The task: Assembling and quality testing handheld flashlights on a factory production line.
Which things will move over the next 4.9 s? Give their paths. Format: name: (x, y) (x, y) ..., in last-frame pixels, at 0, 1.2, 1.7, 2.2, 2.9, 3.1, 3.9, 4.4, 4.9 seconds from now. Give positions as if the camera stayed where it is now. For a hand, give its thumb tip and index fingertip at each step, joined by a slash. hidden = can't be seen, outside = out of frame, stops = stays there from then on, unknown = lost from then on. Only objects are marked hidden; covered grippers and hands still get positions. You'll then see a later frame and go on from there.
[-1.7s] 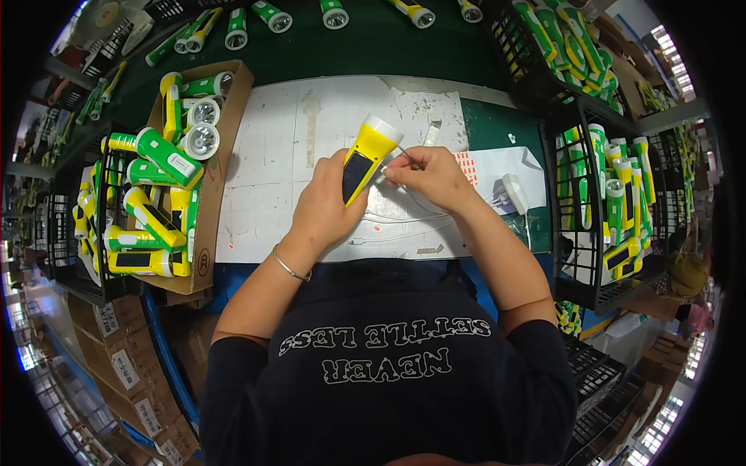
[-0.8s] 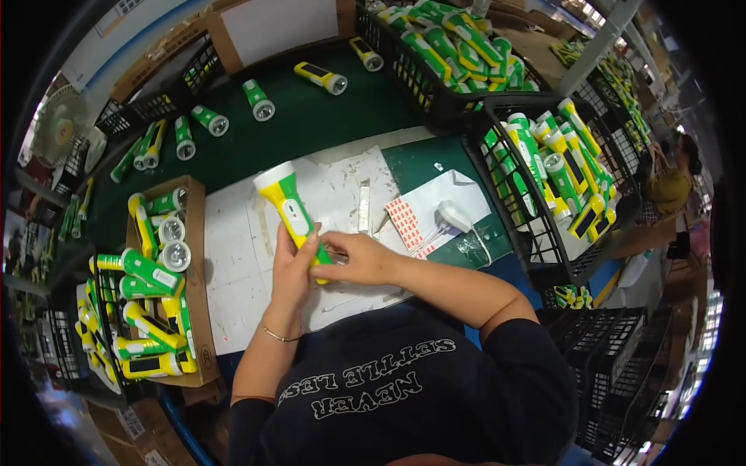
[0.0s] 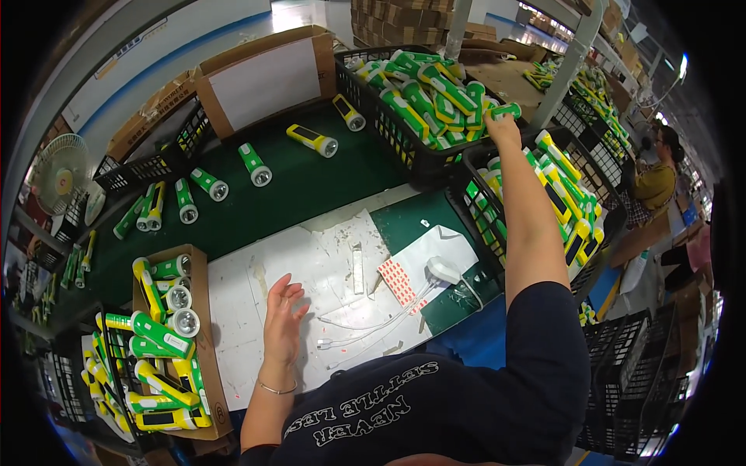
green and yellow flashlight: (312, 140) (322, 285) (316, 307) (325, 307) (347, 333) (346, 335) (319, 313) (321, 317) (313, 318)
white charging cable: (367, 325) (367, 325) (367, 325) (367, 325) (367, 325) (367, 325) (364, 322) (350, 312) (352, 314)
left hand: (286, 302)/(286, 278) (316, 270)/(315, 257) (299, 286)/(319, 290) (306, 289)/(327, 287) (339, 282)/(340, 276) (330, 284)/(341, 274) (306, 293)/(320, 294) (298, 297)/(317, 291) (312, 300)/(312, 292)
right hand: (484, 114)/(502, 116) (301, 232)/(321, 243) (354, 284)/(352, 290) (337, 330)/(339, 327) (340, 371)/(337, 369) (340, 373)/(337, 371) (359, 323)/(364, 333) (345, 351)/(354, 346) (327, 334)/(354, 328)

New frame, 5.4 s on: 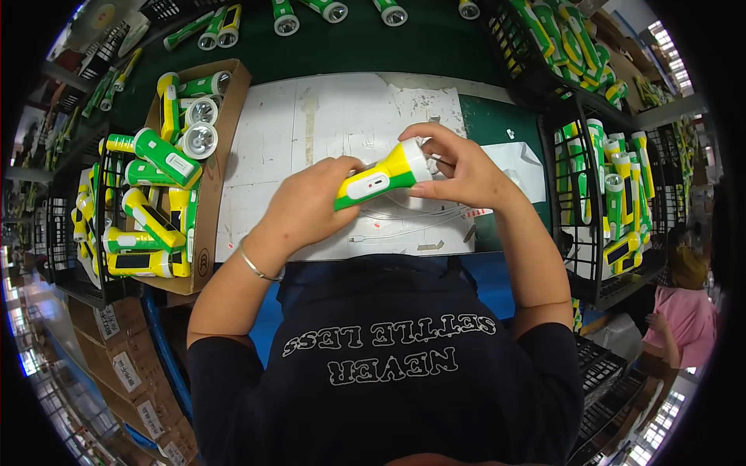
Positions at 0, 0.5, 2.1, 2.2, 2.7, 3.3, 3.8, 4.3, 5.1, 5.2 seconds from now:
green and yellow flashlight: (379, 177) (352, 173) (238, 117) (335, 120) (604, 149) (594, 160) stops
green and yellow flashlight: (283, 15) (283, 15) (283, 15) (283, 15) (283, 15) (283, 15) (283, 15) outside (341, 2) (342, 20)
left hand: (356, 205)/(357, 167) (357, 208)/(349, 171) (269, 133)/(250, 89) (363, 154)/(353, 112) (382, 150)/(392, 127) unknown
right hand: (412, 195)/(405, 145) (390, 179)/(390, 149) (375, 193)/(379, 159) (372, 212)/(380, 166) (599, 179)/(610, 185) (506, 121)/(518, 101) (411, 198)/(412, 183) (388, 219)/(389, 214) (383, 228)/(383, 222) (387, 218)/(386, 210)

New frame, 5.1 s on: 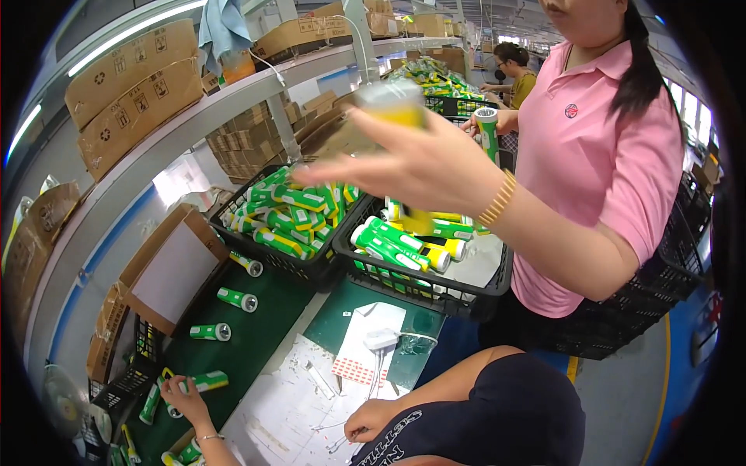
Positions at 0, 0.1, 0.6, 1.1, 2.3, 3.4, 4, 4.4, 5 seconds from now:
green and yellow flashlight: (198, 383) (206, 402) (295, 426) (303, 419) (308, 426) (308, 434) (310, 427) stops
left hand: (187, 384)/(177, 379) (186, 397)/(170, 389) (197, 418)/(155, 396) unknown
right hand: (355, 440)/(353, 437) (348, 436)/(344, 432) (335, 443)/(327, 439) (341, 436)/(331, 431) (342, 442)/(338, 437) (347, 443)/(352, 444) (344, 452)/(349, 454) (347, 456)/(358, 457) (340, 451)/(349, 453)

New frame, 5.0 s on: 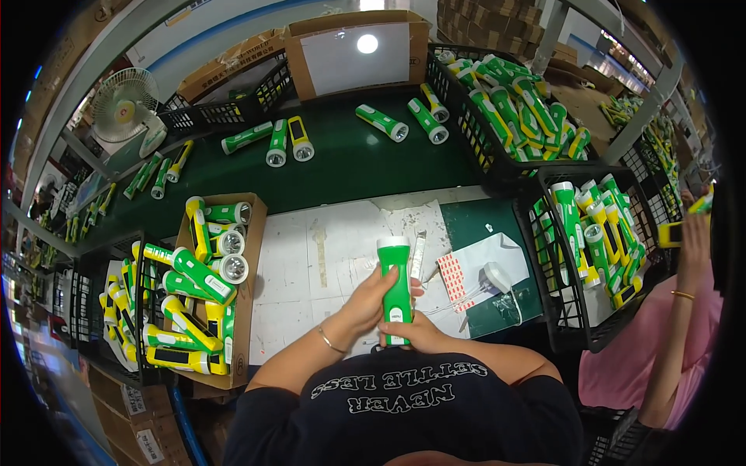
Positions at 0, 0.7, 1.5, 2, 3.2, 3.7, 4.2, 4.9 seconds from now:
green and yellow flashlight: (395, 291) (371, 281) (347, 269) (357, 286) (354, 282) (373, 276) (376, 280) (388, 292)
white charging cable: (441, 309) (391, 288) (389, 306) (389, 306) (397, 301) (414, 304) (434, 307) (434, 307)
left hand: (389, 264)/(402, 258) (360, 258)/(370, 255) (322, 242)/(345, 241) (367, 276)/(363, 264) (363, 308)/(347, 273) (366, 301)/(356, 264) (375, 308)/(364, 272) (387, 325)/(381, 287)
right hand: (378, 329)/(378, 335) (390, 318)/(398, 314) (379, 348)/(394, 338) (390, 270)/(406, 262) (384, 289)/(387, 285) (387, 286)/(392, 287) (409, 264)/(407, 259) (399, 257)/(398, 260)

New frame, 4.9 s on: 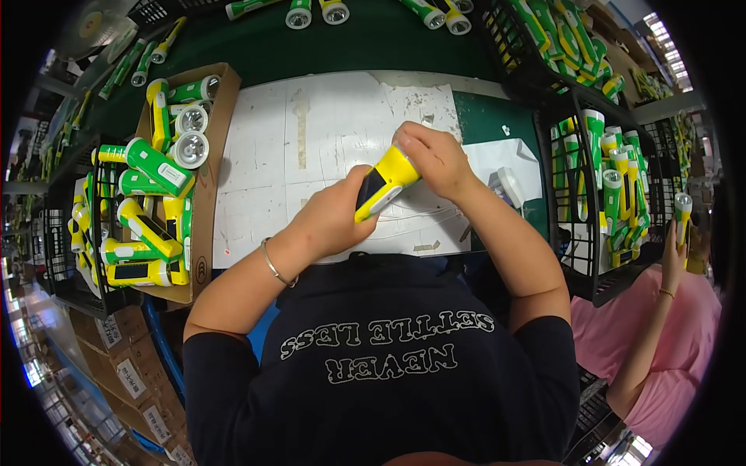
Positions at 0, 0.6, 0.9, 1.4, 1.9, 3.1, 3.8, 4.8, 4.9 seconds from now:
green and yellow flashlight: (382, 186) (383, 206) (380, 230) (380, 208) (371, 203) (377, 184) (364, 210) (368, 223) (367, 220)
green and yellow flashlight: (682, 221) (682, 221) (682, 221) (682, 221) (682, 221) (682, 221) (682, 221) (692, 241) (691, 234)
left hand: (377, 228)/(373, 180) (394, 235)/(384, 205) (391, 255)/(403, 231) (392, 229)/(390, 209) (365, 178)/(389, 188) (379, 152)/(402, 172) (569, 166)/(554, 153) (625, 155)/(611, 137) (629, 130)/(613, 115)
right hand: (402, 144)/(398, 149) (407, 163)/(410, 164) (415, 169)/(404, 166) (407, 153)/(402, 159) (427, 156)/(417, 147) (367, 246)/(365, 240) (378, 245)/(379, 256) (380, 244)/(376, 247) (379, 244)/(377, 249)

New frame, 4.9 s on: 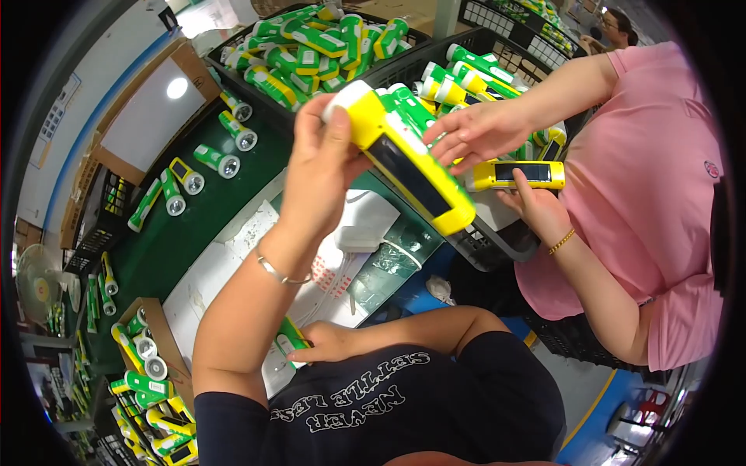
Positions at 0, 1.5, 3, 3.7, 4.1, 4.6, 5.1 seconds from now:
green and yellow flashlight: (288, 338) (209, 347) stops
green and yellow flashlight: (402, 161) (154, 394) (233, 376) (243, 362) (237, 375) (239, 360) (220, 368)
left hand: (338, 107)/(340, 99) (189, 311)/(209, 266) (289, 367)/(291, 335) (296, 362)/(285, 329) (278, 381)/(288, 354) (294, 354)/(280, 323) (225, 331)/(263, 327)
right hand: (290, 358)/(302, 357) (263, 270)/(265, 273) (234, 297)/(259, 299) (260, 305)/(267, 296) (242, 309)/(263, 300) (236, 303)/(260, 296) (242, 276)/(245, 280)

